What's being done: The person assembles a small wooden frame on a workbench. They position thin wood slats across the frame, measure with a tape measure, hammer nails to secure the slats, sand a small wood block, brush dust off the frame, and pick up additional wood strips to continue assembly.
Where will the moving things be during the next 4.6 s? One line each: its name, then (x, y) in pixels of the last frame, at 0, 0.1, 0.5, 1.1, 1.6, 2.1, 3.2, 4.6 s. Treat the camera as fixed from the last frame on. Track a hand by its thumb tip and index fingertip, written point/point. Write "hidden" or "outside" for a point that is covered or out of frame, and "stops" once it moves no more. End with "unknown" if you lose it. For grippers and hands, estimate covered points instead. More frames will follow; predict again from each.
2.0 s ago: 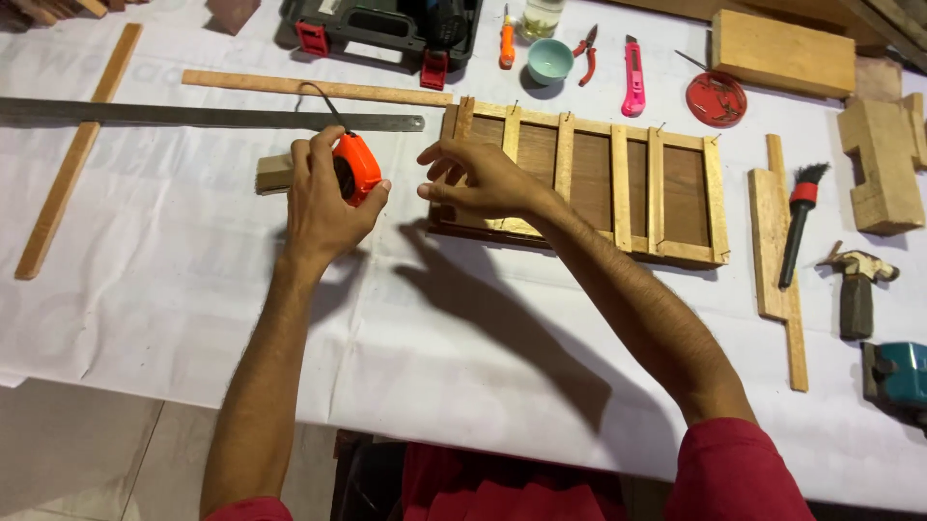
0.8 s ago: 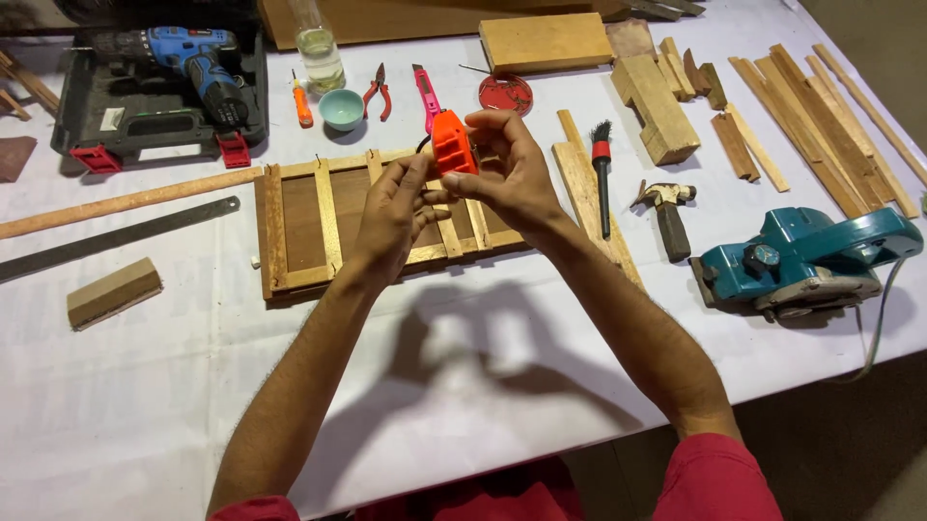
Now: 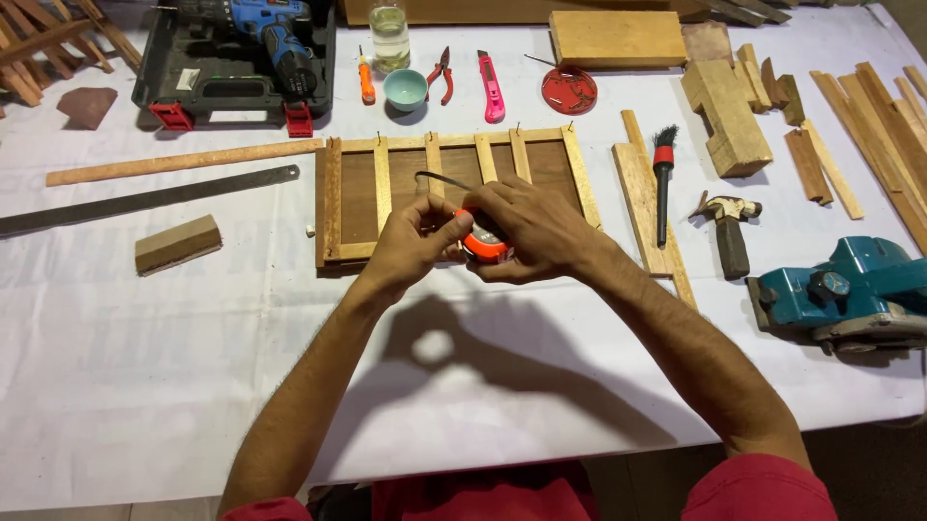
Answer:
orange tape measure: (484, 239) (489, 228) (546, 207) (530, 212) (527, 213) (539, 208) (633, 151) (606, 142)
left hand: (464, 219)/(462, 222) (454, 227)/(442, 224) (410, 230)/(399, 225) (403, 234)/(395, 230) (401, 234)/(396, 230) (404, 216)/(399, 216) (597, 150)/(601, 124) (394, 32)/outside
right hand: (476, 257)/(470, 200) (482, 257)/(475, 204) (538, 232)/(527, 205) (515, 236)/(512, 216) (512, 237)/(510, 219) (525, 237)/(522, 207) (607, 164)/(634, 131) (440, 39)/outside

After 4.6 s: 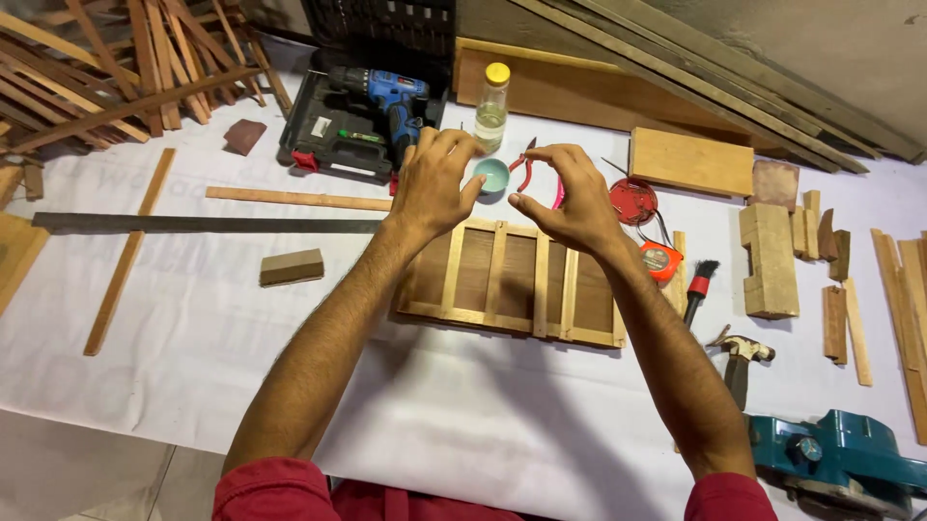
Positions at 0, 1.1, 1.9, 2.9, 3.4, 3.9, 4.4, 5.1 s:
long steel ruler: (217, 224) (217, 224) (237, 227) (235, 206) (223, 201) stops
thin flat wood strip: (130, 249) (130, 249) (135, 240) (43, 307) (60, 188) (77, 128) (112, 173) (251, 202)
left hand: (481, 180)/(479, 154) (47, 217)/(22, 196) (141, 235)/(124, 227) (53, 273)/(45, 269) (51, 198)/(56, 187) (97, 136)/(108, 153) (15, 117)/(53, 134) (210, 167)/(213, 168)
right hand: (513, 200)/(530, 155) (82, 223)/(85, 175) (190, 228)/(176, 209) (168, 207)/(169, 184) (80, 174)/(89, 187) (152, 181)/(164, 177) (189, 230)/(207, 218) (318, 254)/(328, 253)

